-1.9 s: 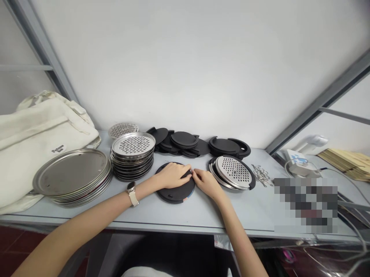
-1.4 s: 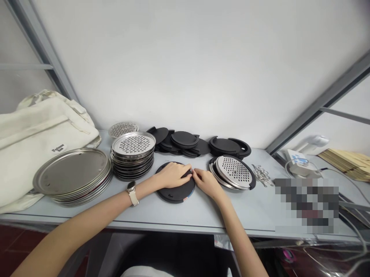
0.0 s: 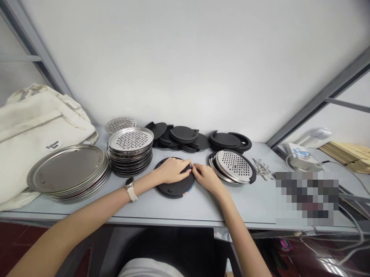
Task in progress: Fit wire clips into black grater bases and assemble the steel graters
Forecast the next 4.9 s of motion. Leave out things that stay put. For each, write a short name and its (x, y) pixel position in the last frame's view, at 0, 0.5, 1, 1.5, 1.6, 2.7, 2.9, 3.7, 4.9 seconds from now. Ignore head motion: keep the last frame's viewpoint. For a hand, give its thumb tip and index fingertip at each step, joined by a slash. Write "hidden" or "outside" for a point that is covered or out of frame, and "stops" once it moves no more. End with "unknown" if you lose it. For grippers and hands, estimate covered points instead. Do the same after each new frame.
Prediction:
left hand: (191, 170)/(188, 167) (190, 170)/(188, 167) (191, 171)/(188, 167) (191, 170)/(187, 168) (191, 170)/(187, 167) (191, 170)/(191, 160) (187, 166)/(190, 157) (181, 159)/(186, 154) (183, 165)/(188, 157)

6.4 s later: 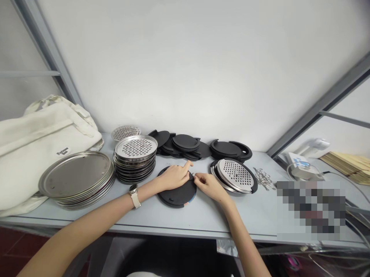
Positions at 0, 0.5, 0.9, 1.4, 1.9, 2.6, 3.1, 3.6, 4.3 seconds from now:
left hand: (189, 173)/(191, 167) (188, 173)/(191, 168) (189, 175)/(191, 170) (190, 175)/(190, 173) stops

